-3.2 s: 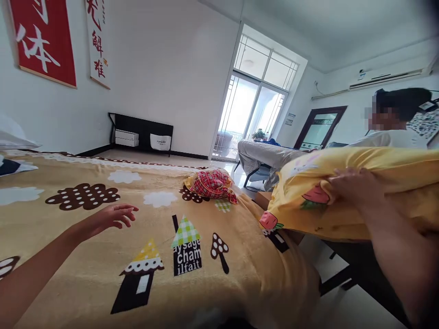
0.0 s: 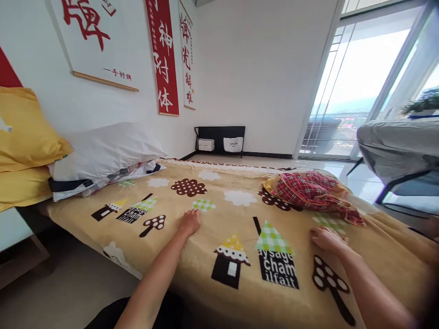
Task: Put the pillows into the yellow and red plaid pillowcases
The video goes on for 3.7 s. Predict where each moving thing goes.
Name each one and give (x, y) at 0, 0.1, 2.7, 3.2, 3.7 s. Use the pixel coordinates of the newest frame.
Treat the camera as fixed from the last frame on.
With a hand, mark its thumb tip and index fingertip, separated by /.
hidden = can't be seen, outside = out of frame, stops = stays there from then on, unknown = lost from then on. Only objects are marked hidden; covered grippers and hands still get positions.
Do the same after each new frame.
yellow rabbit-print pillowcase: (272, 186) (272, 186) hidden (198, 160) (222, 206)
left hand: (198, 216)/(199, 215) (199, 217)/(200, 216) (207, 197)/(209, 200) unknown

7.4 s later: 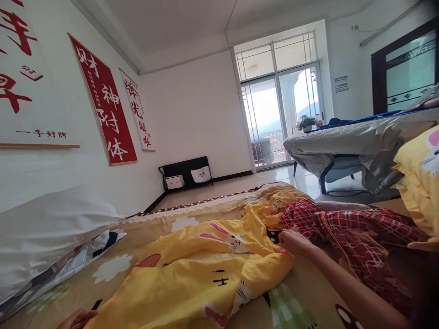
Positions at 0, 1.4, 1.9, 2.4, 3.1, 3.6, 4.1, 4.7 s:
yellow rabbit-print pillowcase: (199, 274) (216, 293) (224, 299) (218, 296) (219, 289) (216, 280) (215, 294) (213, 277)

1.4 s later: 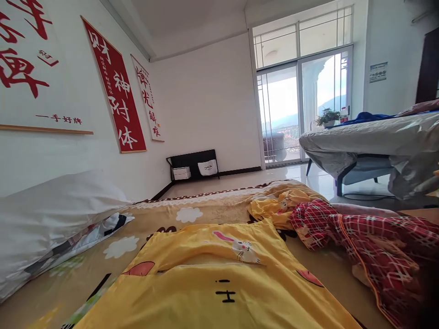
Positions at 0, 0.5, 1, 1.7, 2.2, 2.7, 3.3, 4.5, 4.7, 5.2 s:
yellow rabbit-print pillowcase: (216, 281) (223, 288) (217, 285) (219, 278) (217, 269) (215, 281) (214, 266) (214, 266) (216, 266) (212, 261)

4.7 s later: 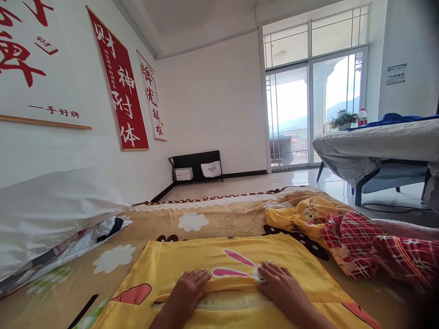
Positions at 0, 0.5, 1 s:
left hand: (203, 292)/(212, 278) (215, 303)/(223, 294) (210, 296)/(216, 287)

